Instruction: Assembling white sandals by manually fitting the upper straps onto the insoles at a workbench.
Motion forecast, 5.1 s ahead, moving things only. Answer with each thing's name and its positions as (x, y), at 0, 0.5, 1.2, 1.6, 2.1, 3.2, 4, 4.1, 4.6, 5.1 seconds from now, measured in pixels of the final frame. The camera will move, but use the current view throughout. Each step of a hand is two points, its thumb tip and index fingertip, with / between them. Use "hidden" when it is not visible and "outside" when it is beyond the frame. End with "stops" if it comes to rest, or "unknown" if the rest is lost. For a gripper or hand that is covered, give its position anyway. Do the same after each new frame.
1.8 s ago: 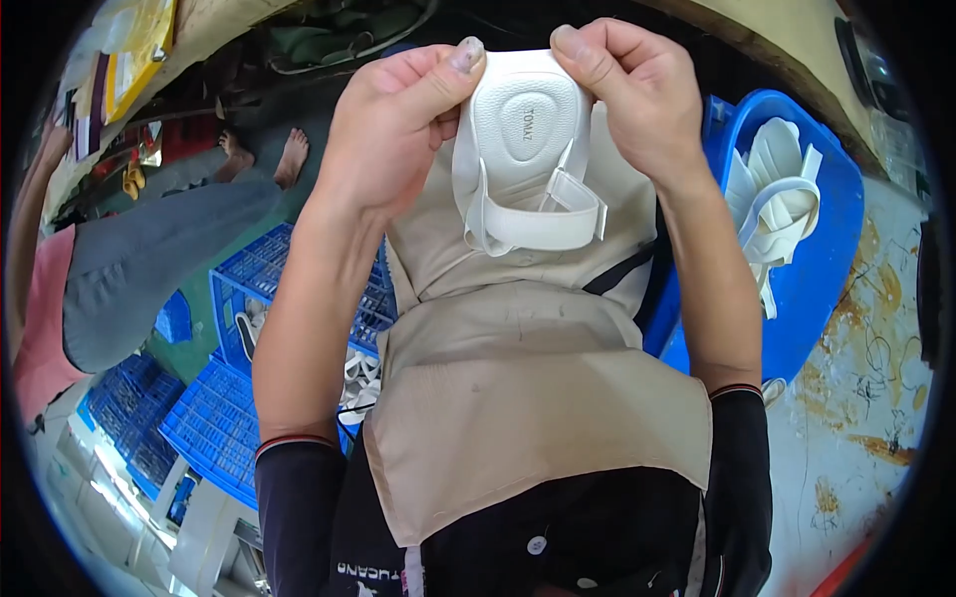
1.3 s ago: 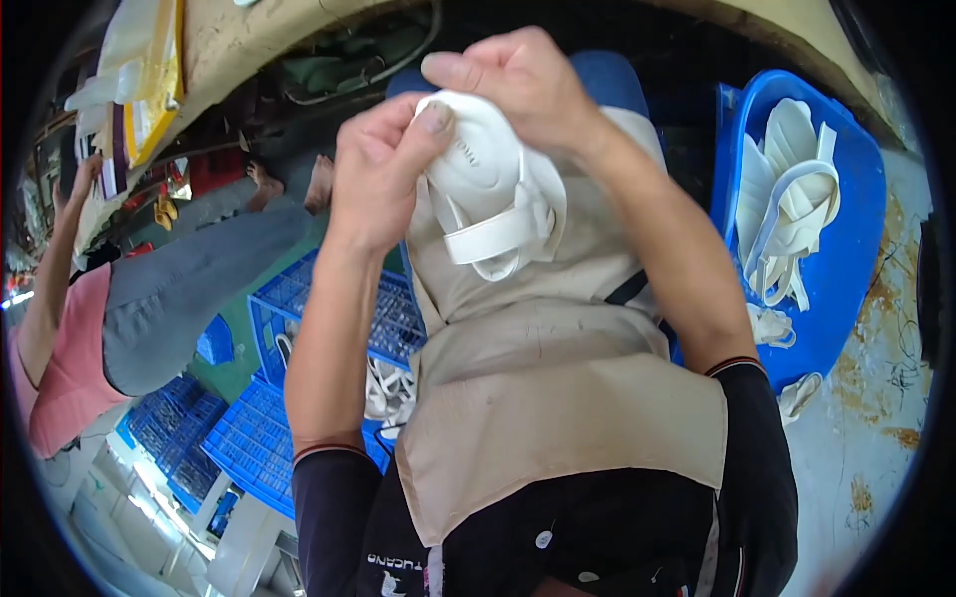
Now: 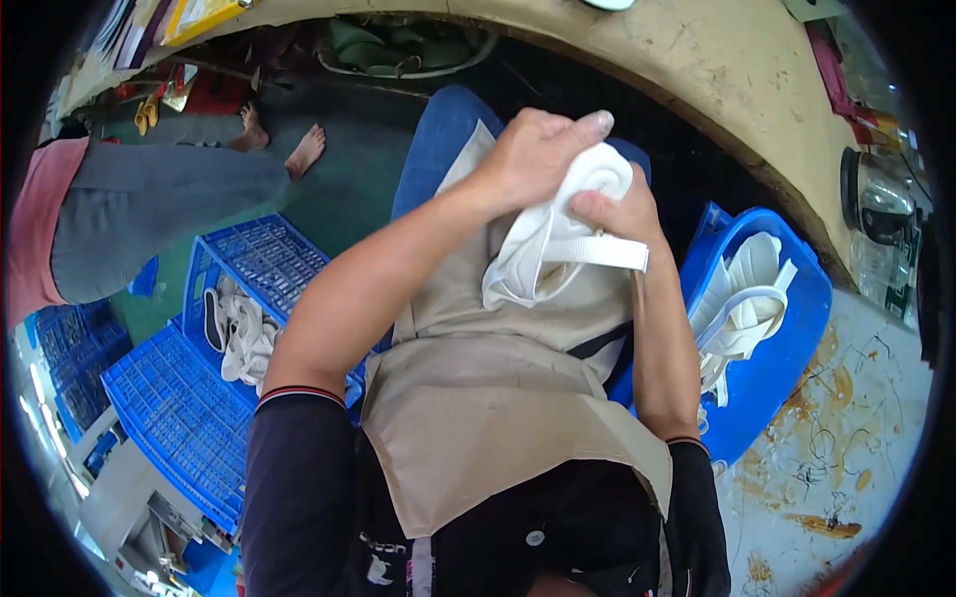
white strappy sandal with black sole: (559, 227) (578, 236) (592, 265) (587, 265) (597, 266) (489, 232) (487, 187) (482, 202) stops
left hand: (594, 126)/(573, 173) (592, 160)/(571, 200) (553, 254)/(560, 255) (564, 251)/(570, 249) (548, 244)/(572, 215) (478, 153)/(472, 160) (458, 177)/(449, 138) (466, 151)/(466, 111) (462, 119)/(472, 133) (459, 109)/(476, 129)
right hand: (572, 205)/(570, 187) (601, 208)/(596, 191) (629, 252)/(614, 221) (628, 253)/(607, 226) (592, 259)/(588, 234) (464, 222)/(489, 213) (514, 144)/(512, 90) (507, 137)/(508, 90) (512, 123)/(502, 134) (499, 105)/(511, 140)

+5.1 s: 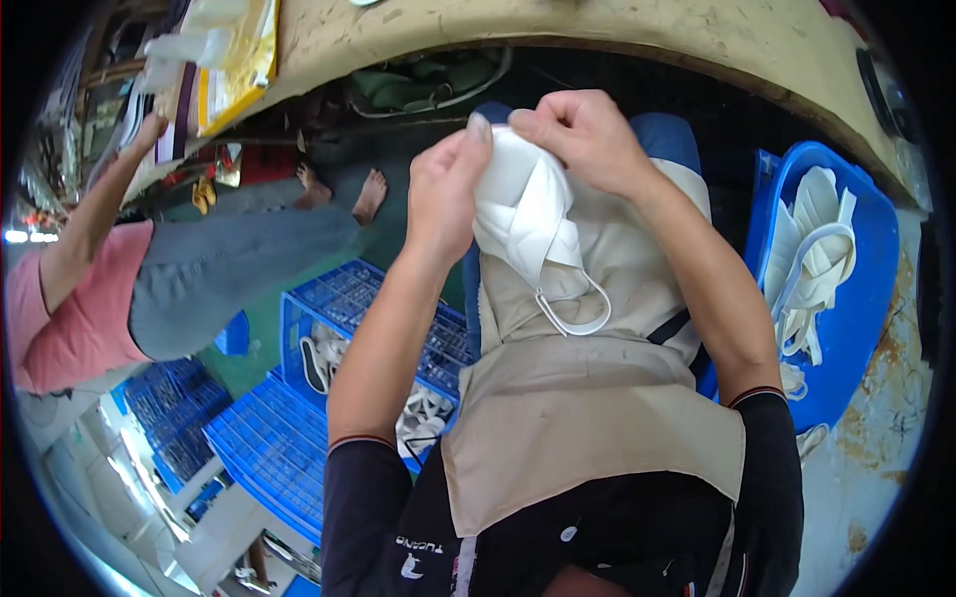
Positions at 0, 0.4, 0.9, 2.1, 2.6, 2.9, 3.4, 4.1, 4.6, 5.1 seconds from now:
white strappy sandal with black sole: (526, 216) (508, 219) (507, 262) (595, 231) (569, 229) (562, 233) (579, 228) (597, 217) (623, 231) (636, 231)
left hand: (483, 133)/(506, 146) (431, 146)/(465, 161) (378, 216)/(450, 197) (537, 202)/(538, 182) (523, 147)/(535, 166) (546, 151)/(523, 185) (579, 125)/(581, 158) (561, 132)/(574, 142) (582, 146)/(602, 156) (594, 178)/(605, 180)
right hand: (516, 120)/(541, 147) (461, 123)/(509, 158) (474, 179)/(517, 214) (582, 212)/(569, 183) (564, 206)/(548, 207) (553, 206)/(545, 206) (566, 188)/(557, 183) (587, 172)/(575, 161) (624, 170)/(605, 167) (648, 170)/(631, 162)

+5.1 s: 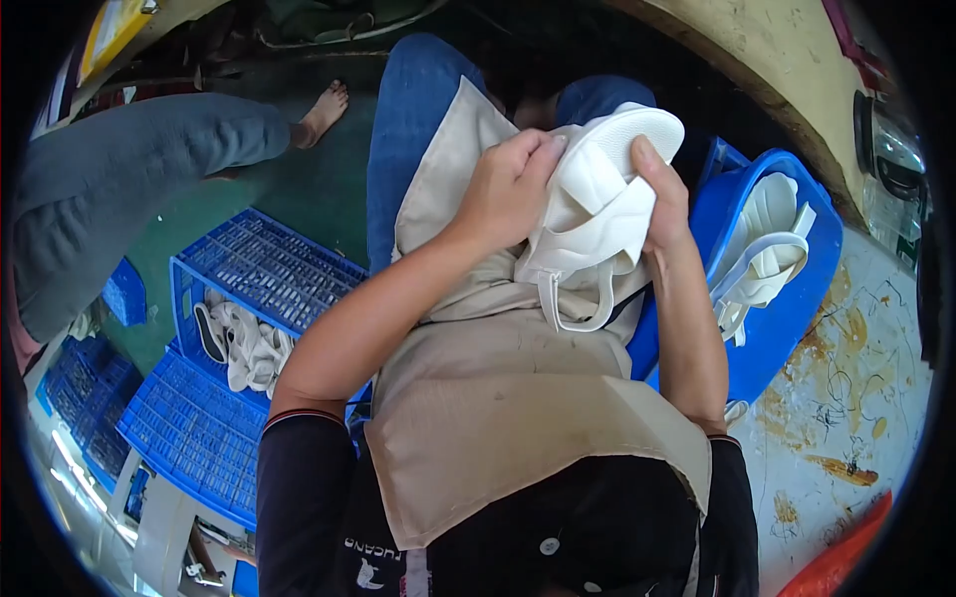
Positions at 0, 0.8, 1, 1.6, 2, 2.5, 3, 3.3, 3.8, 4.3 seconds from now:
white strappy sandal with black sole: (595, 209) (610, 227) (615, 231) (624, 236) (607, 216) (567, 186) (548, 170) (522, 123) (475, 160) (484, 166)
left hand: (554, 139)/(562, 144) (557, 189)/(564, 187) (572, 190)/(577, 191) (600, 182)/(603, 184) (565, 183)/(568, 192) (575, 61)/(567, 92) (582, 36)/(560, 66) (486, 46)/(506, 60) (408, 99)/(446, 97) (460, 152)/(466, 117)
right hand: (630, 144)/(598, 129) (677, 158)/(644, 154) (687, 166)/(651, 155) (687, 181)/(656, 163) (643, 162)/(612, 143) (579, 139)/(544, 143) (546, 122)/(518, 136) (546, 76)/(541, 84) (499, 62)/(466, 106) (535, 176)/(530, 126)

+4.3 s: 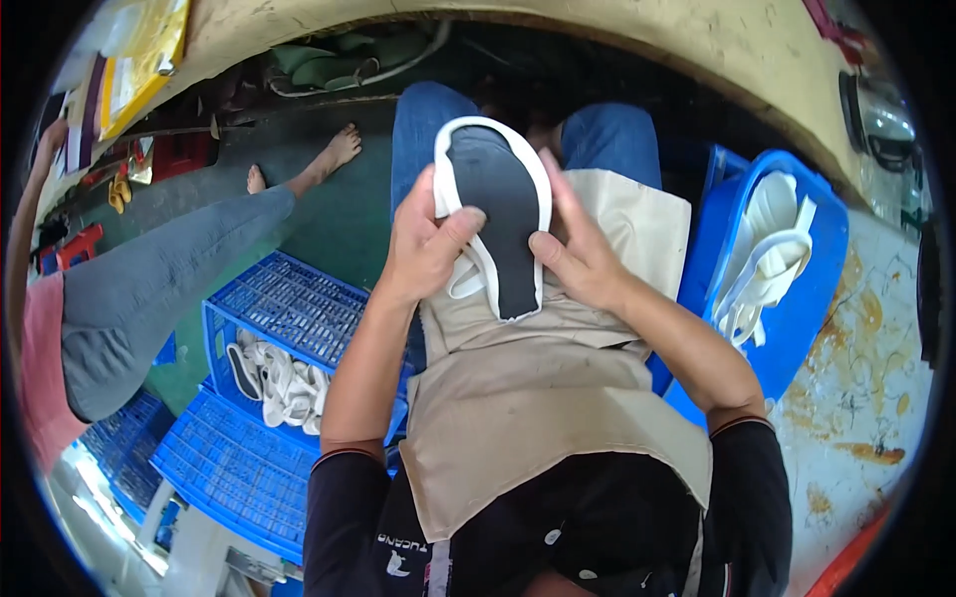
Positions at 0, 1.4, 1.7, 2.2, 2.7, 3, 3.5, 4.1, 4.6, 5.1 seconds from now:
white strappy sandal with black sole: (494, 216) (514, 264) (499, 265) (502, 267) (425, 268) hidden hidden hidden hidden hidden
white strappy sandal upper: hidden hidden hidden hidden hidden hidden (766, 337) (611, 268) (488, 189) (621, 194)
black sole with white inner face: outside outside outside outside outside outside outside outside outside (772, 197)
left hand: (472, 206)/(474, 172) (407, 163)/(444, 142) (457, 192)/(476, 185) (462, 242)/(461, 220) (340, 207)/(361, 206) (267, 332)/(255, 312) (533, 188)/(553, 130) (585, 134)/(593, 66) (438, 139)/(432, 85) (527, 139)/(522, 72)
right hand: (540, 221)/(532, 174) (528, 167)/(542, 216) (514, 228)/(527, 232) (534, 269)/(517, 244) (532, 241)/(516, 186) (818, 222)/(821, 208) (766, 353)/(764, 355) (682, 288)/(661, 269) outside (803, 250)/(785, 192)

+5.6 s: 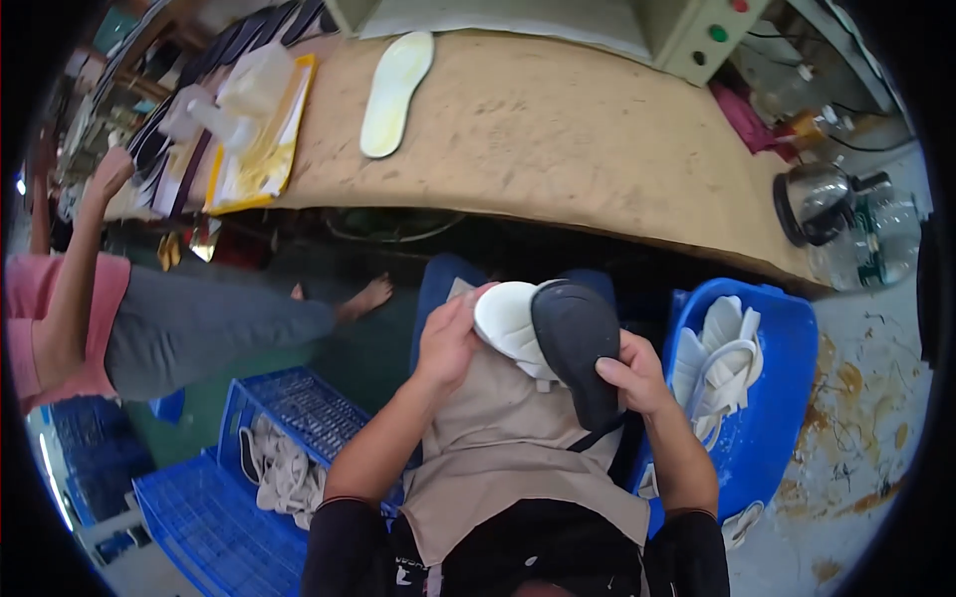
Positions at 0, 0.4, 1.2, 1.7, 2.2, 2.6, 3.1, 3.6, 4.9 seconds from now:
white strappy sandal upper: (520, 328) (517, 338) (524, 341) (510, 367) (535, 270) (481, 360) (474, 366) (480, 358) (501, 353)
black sole with white inner face: (578, 348) (553, 354) (539, 363) (509, 397) (578, 324) (521, 374) (508, 371) (504, 374) (530, 359)
left hand: (469, 302)/(490, 288) (481, 310)/(507, 303) (480, 318)/(508, 314) (495, 387)/(519, 350) (451, 359)/(465, 314) (442, 318)/(471, 315) (448, 319)/(472, 322) (454, 333)/(471, 333) (503, 345)/(510, 333)
right hand: (590, 372)/(577, 356) (567, 365)/(564, 353) (553, 370)/(558, 360) (530, 403)/(551, 400) (606, 318)/(570, 299) (518, 380)/(508, 340) (506, 379)/(506, 322) (507, 384)/(511, 319) (521, 351)/(536, 303)

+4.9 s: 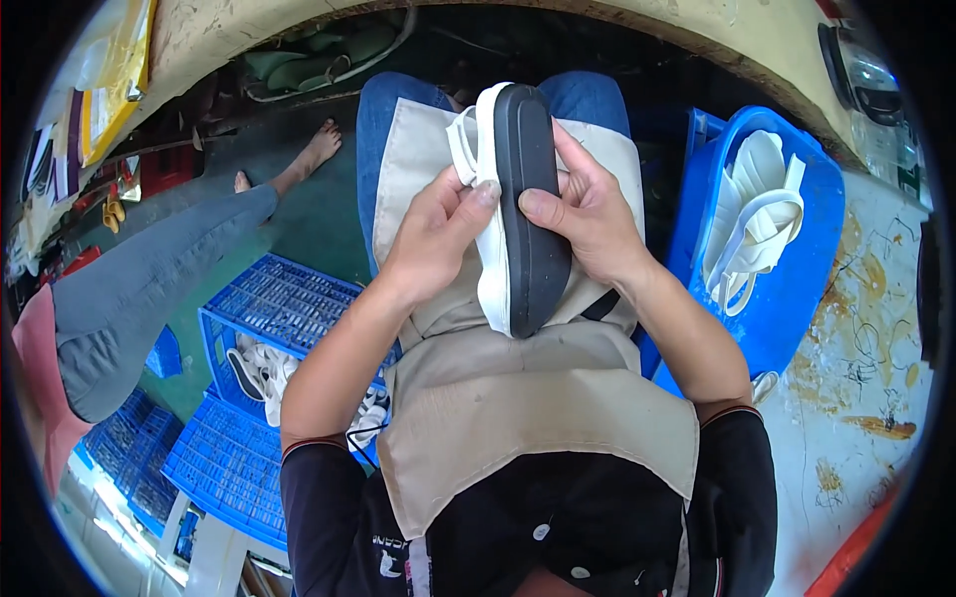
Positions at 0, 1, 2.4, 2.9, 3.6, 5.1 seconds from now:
white strappy sandal upper: (487, 206) (548, 79) (476, 177) (482, 172) (543, 209) (484, 188)
black sole with white inner face: (532, 209) (551, 74) (441, 175) (457, 78) hidden hidden
left hand: (489, 195)/(497, 173) (531, 130)/(487, 35) (426, 163)/(431, 142) (441, 148)/(455, 112) (489, 126)/(501, 123) (451, 85)/(467, 110)
right hand: (520, 203)/(532, 124) (505, 226)/(582, 81) (459, 263)/(458, 253) (526, 100)/(503, 41) (601, 97)/(580, 111) (465, 86)/(467, 139)

